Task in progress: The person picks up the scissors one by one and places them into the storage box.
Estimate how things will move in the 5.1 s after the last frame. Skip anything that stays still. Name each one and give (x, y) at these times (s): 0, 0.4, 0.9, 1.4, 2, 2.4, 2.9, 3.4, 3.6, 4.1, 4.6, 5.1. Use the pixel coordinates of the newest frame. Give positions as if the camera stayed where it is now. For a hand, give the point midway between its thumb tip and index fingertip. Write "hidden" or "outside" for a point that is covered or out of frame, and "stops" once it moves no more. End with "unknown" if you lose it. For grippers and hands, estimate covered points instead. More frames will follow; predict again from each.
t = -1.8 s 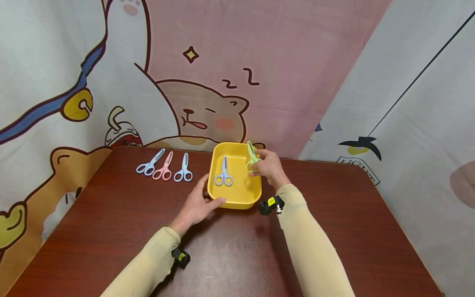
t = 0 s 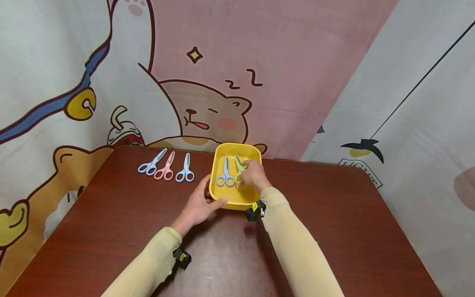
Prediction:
right hand: (245, 173) (245, 173) (245, 173) (245, 172) (244, 174) (242, 175) (242, 173) (241, 171) (242, 169) (245, 164) (249, 162) (257, 162)

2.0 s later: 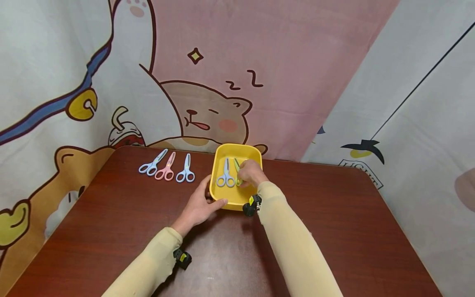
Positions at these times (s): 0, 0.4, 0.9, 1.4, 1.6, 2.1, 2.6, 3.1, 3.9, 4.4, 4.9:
right hand: (244, 174) (242, 175) (242, 174) (241, 171) (242, 170) (245, 164) (249, 162) (257, 163) (267, 175) (266, 183) (262, 188)

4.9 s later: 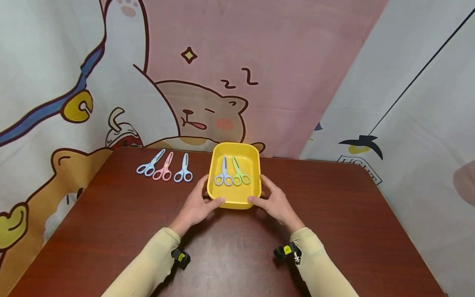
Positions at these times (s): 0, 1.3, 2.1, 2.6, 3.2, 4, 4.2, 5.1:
left hand: (221, 187) (221, 187) (213, 186) (202, 181) (192, 176) (189, 173) stops

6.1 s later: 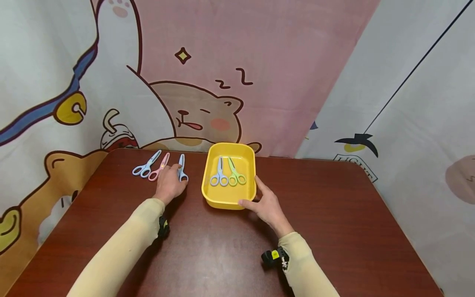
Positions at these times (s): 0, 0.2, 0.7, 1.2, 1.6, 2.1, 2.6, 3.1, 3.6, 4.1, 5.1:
light blue scissors: (181, 169) (181, 169) (182, 171) (182, 173) (181, 174) (183, 173) (184, 174) (186, 173) (189, 171) (192, 169) (202, 166)
left hand: (188, 173) (188, 173) (188, 175) (186, 176) (185, 177) (187, 177) (188, 178) (190, 176) (193, 174) (197, 172) (207, 168)

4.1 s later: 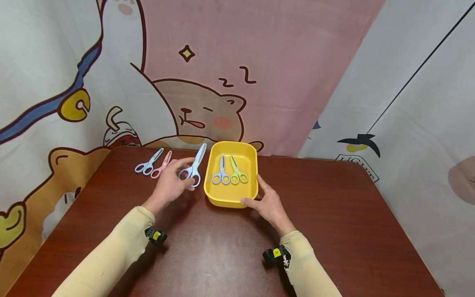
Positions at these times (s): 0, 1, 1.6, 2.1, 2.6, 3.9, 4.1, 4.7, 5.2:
light blue scissors: (194, 167) (205, 164) (209, 163) (214, 162) (218, 161) (224, 161) (226, 162) (230, 162) (232, 164)
left hand: (200, 170) (210, 166) (214, 165) (219, 163) (223, 162) (230, 163) (232, 163) (235, 164) (238, 166)

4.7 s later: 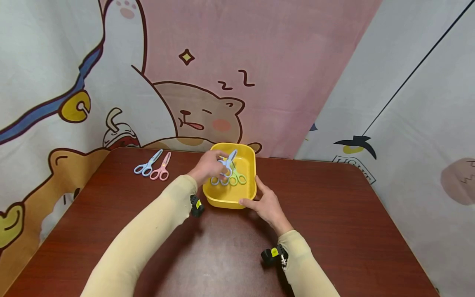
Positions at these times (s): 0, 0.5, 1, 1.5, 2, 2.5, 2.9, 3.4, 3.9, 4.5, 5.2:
light blue scissors: (229, 163) (231, 164) (232, 166) (234, 168) (236, 168) (237, 170) stops

